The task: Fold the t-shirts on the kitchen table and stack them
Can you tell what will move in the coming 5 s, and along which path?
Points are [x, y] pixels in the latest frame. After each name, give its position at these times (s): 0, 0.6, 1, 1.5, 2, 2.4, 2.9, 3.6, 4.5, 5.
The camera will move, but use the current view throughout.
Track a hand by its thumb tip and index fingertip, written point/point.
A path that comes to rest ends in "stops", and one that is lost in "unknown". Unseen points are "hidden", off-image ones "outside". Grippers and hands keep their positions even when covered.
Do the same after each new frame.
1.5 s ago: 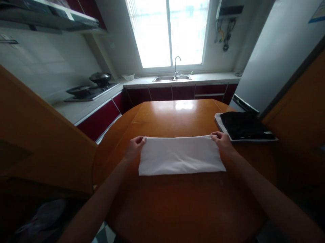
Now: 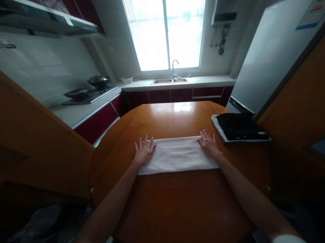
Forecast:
white t-shirt: [177, 155] [176, 153] [176, 153] [176, 153] [175, 154] [175, 154] [188, 149] [188, 153] [197, 151] [197, 151]
left hand: [155, 145]/[153, 138] [175, 156]/[175, 147] [174, 155]/[175, 147] [153, 147]/[150, 139] [148, 147]/[143, 149] [149, 148]/[146, 147] [166, 148]/[162, 137] [171, 151]/[173, 146] [185, 172]/[191, 164] [185, 173]/[192, 166]
right hand: [199, 139]/[201, 132] [181, 154]/[182, 144] [180, 155]/[179, 146] [180, 155]/[180, 145] [179, 155]/[179, 145] [179, 155]/[179, 145] [173, 155]/[169, 152] [186, 144]/[183, 144] [208, 140]/[204, 137] [207, 138]/[206, 136]

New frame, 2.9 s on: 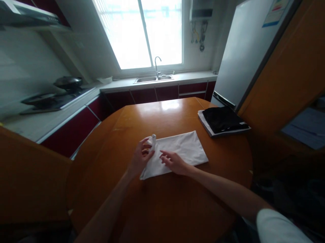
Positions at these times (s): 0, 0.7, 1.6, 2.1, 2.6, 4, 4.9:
white t-shirt: [175, 150] [176, 153] [186, 149] stops
left hand: [154, 151]/[149, 140] [160, 153]/[161, 148] [176, 172]/[181, 163] [176, 173]/[183, 164] [178, 168]/[182, 159] [173, 155]/[175, 144] [176, 157]/[179, 151]
right hand: [162, 157]/[158, 154] [174, 144]/[172, 144] [196, 137]/[192, 134] [195, 135]/[194, 132] [187, 140]/[189, 132] [189, 139]/[192, 131] [196, 143]/[199, 145]

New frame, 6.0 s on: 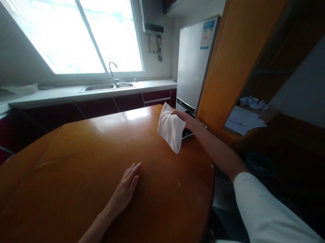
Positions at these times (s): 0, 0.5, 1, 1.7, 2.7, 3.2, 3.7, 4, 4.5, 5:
white t-shirt: [171, 128] [179, 111] [183, 116] [186, 120] [186, 121] [186, 121] [186, 121] [186, 121] [186, 120] [143, 169]
left hand: [137, 176]/[140, 165] [136, 177]/[139, 165] [136, 179]/[139, 165] [136, 179]/[139, 166] [135, 175]/[139, 163] [135, 174]/[132, 162] [135, 175]/[134, 162] [135, 174]/[134, 162] [135, 174]/[134, 162] [124, 172]/[130, 167]
right hand: [171, 115]/[170, 116] [180, 98]/[179, 100] unknown

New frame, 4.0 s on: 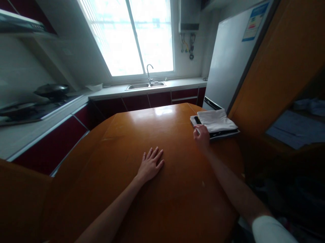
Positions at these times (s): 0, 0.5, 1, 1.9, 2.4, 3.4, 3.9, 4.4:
white t-shirt: [216, 120] [216, 119] [171, 158] [171, 154] [171, 169] [169, 172] [169, 174] [151, 151]
left hand: [163, 161]/[162, 151] [163, 160]/[162, 151] [156, 156]/[160, 153] [161, 157]/[157, 146] [167, 172]/[168, 152] [163, 161]/[162, 161] [164, 162]/[158, 166] [99, 143]/[98, 143]
right hand: [195, 131]/[192, 127] [209, 127]/[207, 128] [180, 148]/[178, 145] [166, 162]/[165, 159] [167, 156]/[171, 161] [165, 162]/[173, 163] [166, 160]/[173, 164] [187, 138]/[190, 143]

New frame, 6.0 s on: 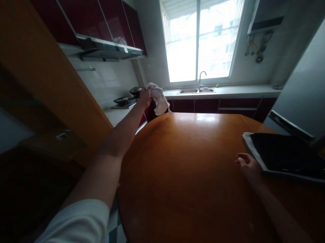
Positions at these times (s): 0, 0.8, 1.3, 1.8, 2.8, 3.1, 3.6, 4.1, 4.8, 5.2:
white t-shirt: [159, 100] [150, 137] stops
black t-shirt with yellow print: [287, 154] [295, 152] [227, 173] [182, 192] [184, 181] [192, 163] [197, 167] [217, 164] [184, 129] [161, 103]
left hand: [152, 88]/[153, 88] [149, 146]/[148, 144] [174, 144]/[175, 141] [185, 173]/[191, 164] [170, 131]/[168, 130] [152, 125]/[149, 123] [169, 145]/[173, 140] [169, 153]/[170, 150] [165, 93]/[167, 93] [145, 91]/[149, 94]
right hand: [239, 158]/[238, 155] [271, 158]/[272, 155] [207, 173]/[203, 171] [202, 180]/[198, 177] [191, 188]/[188, 186] [219, 160]/[216, 164] [219, 159]/[219, 153] [266, 153]/[262, 155] [237, 157]/[235, 157] [233, 158]/[230, 159]

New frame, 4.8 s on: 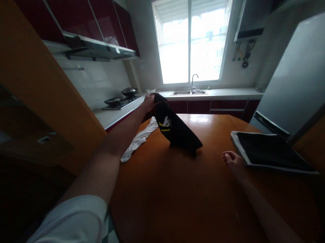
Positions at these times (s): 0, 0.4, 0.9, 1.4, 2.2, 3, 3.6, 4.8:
black t-shirt with yellow print: [175, 128] [153, 104] [145, 137] [154, 128] stops
plain black t-shirt: [272, 151] [272, 151] [272, 151] [269, 145] [186, 183] [183, 149] [184, 157] [198, 161]
left hand: [158, 94]/[159, 94] [138, 92]/[141, 95] [140, 151]/[137, 146] [143, 140]/[142, 136] [185, 167]/[186, 160] [147, 137]/[143, 135] [174, 171]/[181, 173] [155, 141]/[155, 136]
right hand: [225, 154]/[223, 154] [221, 155]/[219, 156] [219, 156]/[217, 157] [258, 154]/[255, 153] [200, 167]/[196, 164] [234, 149]/[232, 151] [197, 165]/[194, 160] [249, 150]/[249, 151]

